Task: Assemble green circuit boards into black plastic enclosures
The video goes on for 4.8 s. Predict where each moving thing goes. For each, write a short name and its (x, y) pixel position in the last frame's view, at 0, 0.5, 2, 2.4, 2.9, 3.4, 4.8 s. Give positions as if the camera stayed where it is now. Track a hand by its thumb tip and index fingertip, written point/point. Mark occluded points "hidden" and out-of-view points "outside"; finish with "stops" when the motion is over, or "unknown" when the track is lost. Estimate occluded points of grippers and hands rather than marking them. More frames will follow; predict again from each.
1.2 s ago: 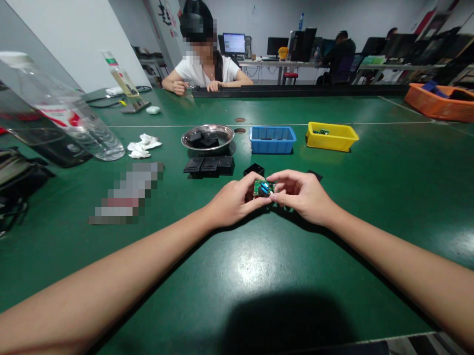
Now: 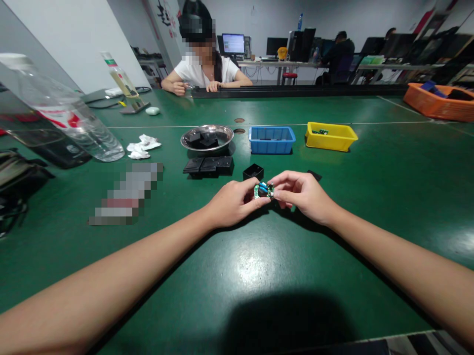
left hand: (269, 201)/(257, 201) (269, 201)/(258, 201) (262, 190)/(266, 192) (264, 191)/(268, 189) (269, 195)/(266, 190) (269, 199)/(269, 187) (266, 195)/(267, 188)
right hand: (269, 197)/(269, 188) (269, 198)/(269, 189) (272, 190)/(273, 187) (275, 190)/(275, 188) (277, 191)/(276, 188) (270, 195)/(268, 183) (268, 201)/(266, 190)

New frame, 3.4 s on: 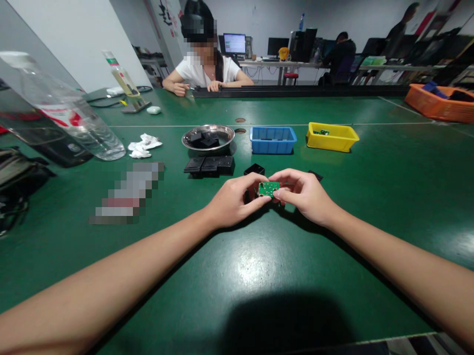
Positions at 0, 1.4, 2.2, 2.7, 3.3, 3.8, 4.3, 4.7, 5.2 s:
right hand: (271, 195)/(269, 183) (269, 201)/(267, 190) (273, 196)/(267, 188) (274, 197)/(270, 190) (272, 202)/(271, 194) (273, 202)/(273, 194) (272, 202)/(274, 193) (272, 201)/(276, 199) (272, 197)/(278, 204)

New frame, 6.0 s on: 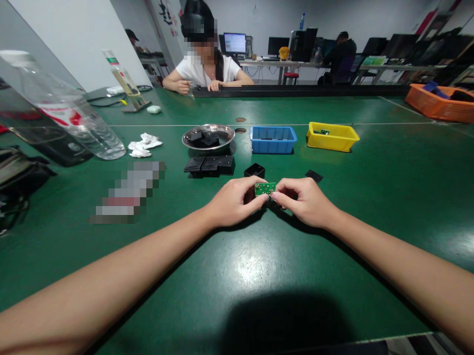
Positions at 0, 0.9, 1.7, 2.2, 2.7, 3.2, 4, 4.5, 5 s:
left hand: (268, 197)/(268, 192) (268, 196)/(268, 192) (268, 194)/(267, 193) (269, 195)/(266, 195) (268, 195)/(266, 196) (265, 188)/(260, 202) (263, 187)/(259, 198) (264, 190)/(263, 192) (268, 195)/(266, 188)
right hand: (270, 196)/(278, 205) (269, 199)/(278, 208) (272, 195)/(280, 203) (272, 197)/(279, 205) (271, 199)/(277, 205) (275, 188)/(278, 195) (273, 193)/(267, 188) stops

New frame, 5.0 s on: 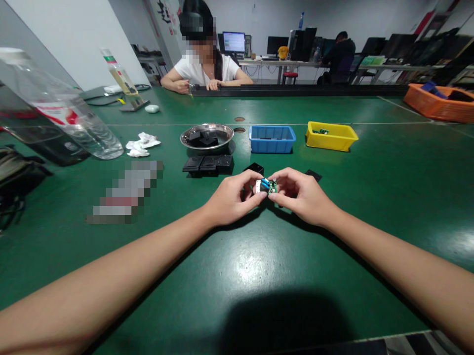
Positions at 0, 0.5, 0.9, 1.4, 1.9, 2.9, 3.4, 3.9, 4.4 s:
right hand: (268, 198)/(267, 185) (271, 197)/(266, 186) (268, 197)/(266, 187) (267, 197)/(268, 189) (269, 197)/(271, 187) (269, 194)/(274, 192) (270, 195)/(274, 192) (274, 191)/(277, 189) (273, 198)/(276, 193)

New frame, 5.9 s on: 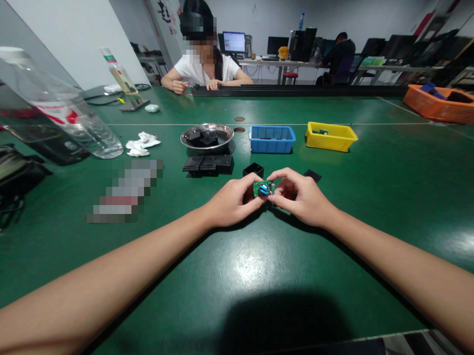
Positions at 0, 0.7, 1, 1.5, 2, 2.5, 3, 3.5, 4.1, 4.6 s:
left hand: (267, 199)/(264, 195) (267, 200)/(263, 196) (267, 200)/(264, 196) (266, 199)/(264, 196) (266, 200)/(263, 196) (266, 198)/(265, 190) (267, 195)/(266, 184) stops

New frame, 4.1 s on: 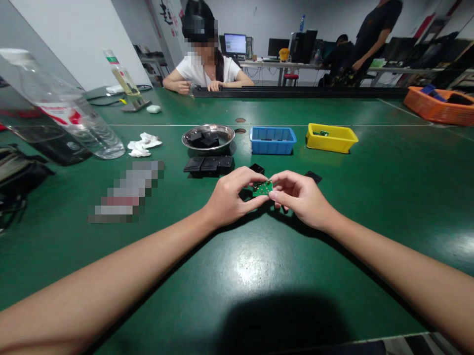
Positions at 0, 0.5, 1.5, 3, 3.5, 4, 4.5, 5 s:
left hand: (268, 195)/(266, 185) (270, 196)/(267, 184) (268, 193)/(264, 180) (268, 192)/(263, 179) (268, 192)/(264, 180) (267, 191)/(264, 179) (263, 188)/(264, 187) (263, 187)/(256, 205)
right hand: (267, 196)/(269, 186) (267, 199)/(268, 181) (272, 195)/(270, 176) (271, 193)/(270, 176) (271, 194)/(269, 177) (271, 194)/(269, 178) (272, 187)/(270, 182) (274, 187)/(268, 181)

